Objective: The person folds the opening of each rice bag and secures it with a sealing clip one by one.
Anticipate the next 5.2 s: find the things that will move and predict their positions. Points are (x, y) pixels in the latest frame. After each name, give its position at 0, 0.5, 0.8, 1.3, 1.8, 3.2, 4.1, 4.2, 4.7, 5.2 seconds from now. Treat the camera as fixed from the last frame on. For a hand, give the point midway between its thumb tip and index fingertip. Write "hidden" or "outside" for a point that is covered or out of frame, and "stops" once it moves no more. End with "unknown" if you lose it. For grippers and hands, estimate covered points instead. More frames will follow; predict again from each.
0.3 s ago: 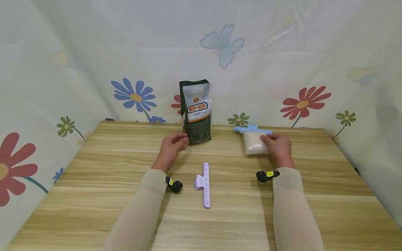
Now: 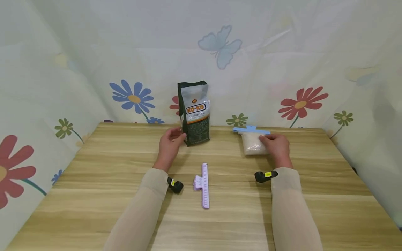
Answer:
green KO-KO rice bag: (195, 114) (194, 115) (195, 115) (195, 116) (197, 119) (178, 134) stops
left hand: (180, 131) (179, 120) (179, 114) (181, 111) (183, 112) (163, 122) (169, 109) (169, 109) (164, 107) (159, 106)
right hand: (257, 136) (250, 129) (229, 122) (209, 110) (208, 114) (191, 131) (182, 112) (182, 113) (182, 112) (180, 118)

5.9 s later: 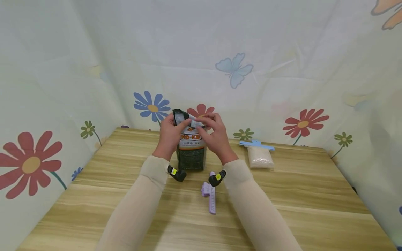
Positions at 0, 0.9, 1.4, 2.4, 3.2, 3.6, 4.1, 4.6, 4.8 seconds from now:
right hand: (193, 123) (193, 123) (197, 125) (196, 125) (199, 125) (203, 138) (203, 149) (200, 167) (199, 171)

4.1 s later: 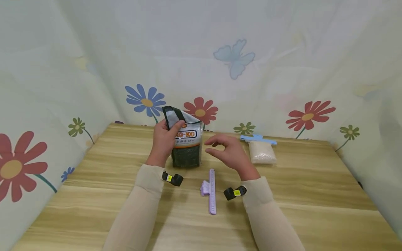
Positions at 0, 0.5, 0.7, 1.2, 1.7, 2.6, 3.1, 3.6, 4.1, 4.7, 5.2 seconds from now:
green KO-KO rice bag: (187, 139) (186, 139) (186, 140) (186, 139) (186, 139) (187, 140) (199, 147) stops
purple sealing clip: (211, 190) (211, 190) (211, 190) (211, 192) (212, 194) (211, 191) (214, 188) (218, 176) (221, 166) (228, 150) (232, 144)
left hand: (180, 121) (179, 121) (179, 121) (179, 121) (179, 121) (181, 120) (194, 125) stops
right hand: (202, 147) (198, 166) (198, 171) (197, 184) (202, 188) (205, 186) (209, 181) (213, 171) (219, 163) (226, 149) (231, 142)

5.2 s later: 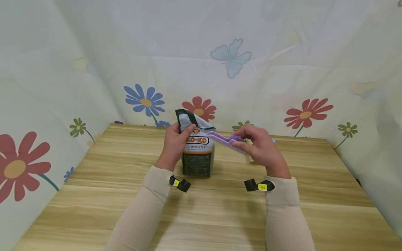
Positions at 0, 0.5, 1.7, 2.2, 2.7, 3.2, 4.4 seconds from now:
purple sealing clip: (229, 142) (232, 139) (225, 138) (220, 136) (218, 134) (214, 132) (207, 130)
right hand: (228, 141) (232, 136) (225, 135) (221, 134) (219, 131) (216, 129) (209, 127)

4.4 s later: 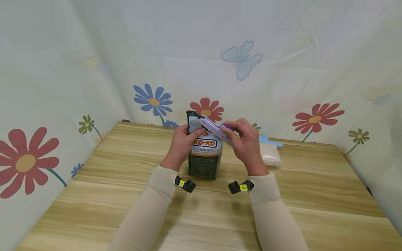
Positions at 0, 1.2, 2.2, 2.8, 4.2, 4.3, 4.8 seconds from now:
purple sealing clip: (216, 130) (208, 126) (206, 123) (207, 124) (211, 123) stops
left hand: (201, 128) (201, 128) (201, 127) (201, 127) (197, 145) stops
right hand: (218, 128) (212, 124) (209, 121) (210, 121) (217, 143) (215, 145) (210, 147)

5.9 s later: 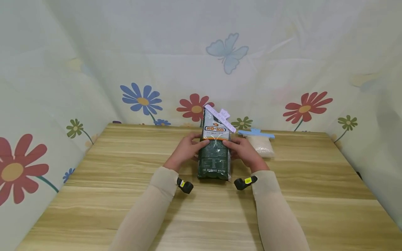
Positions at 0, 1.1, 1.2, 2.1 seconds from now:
purple sealing clip: (220, 118) (217, 131) stops
left hand: (202, 138) (201, 146) stops

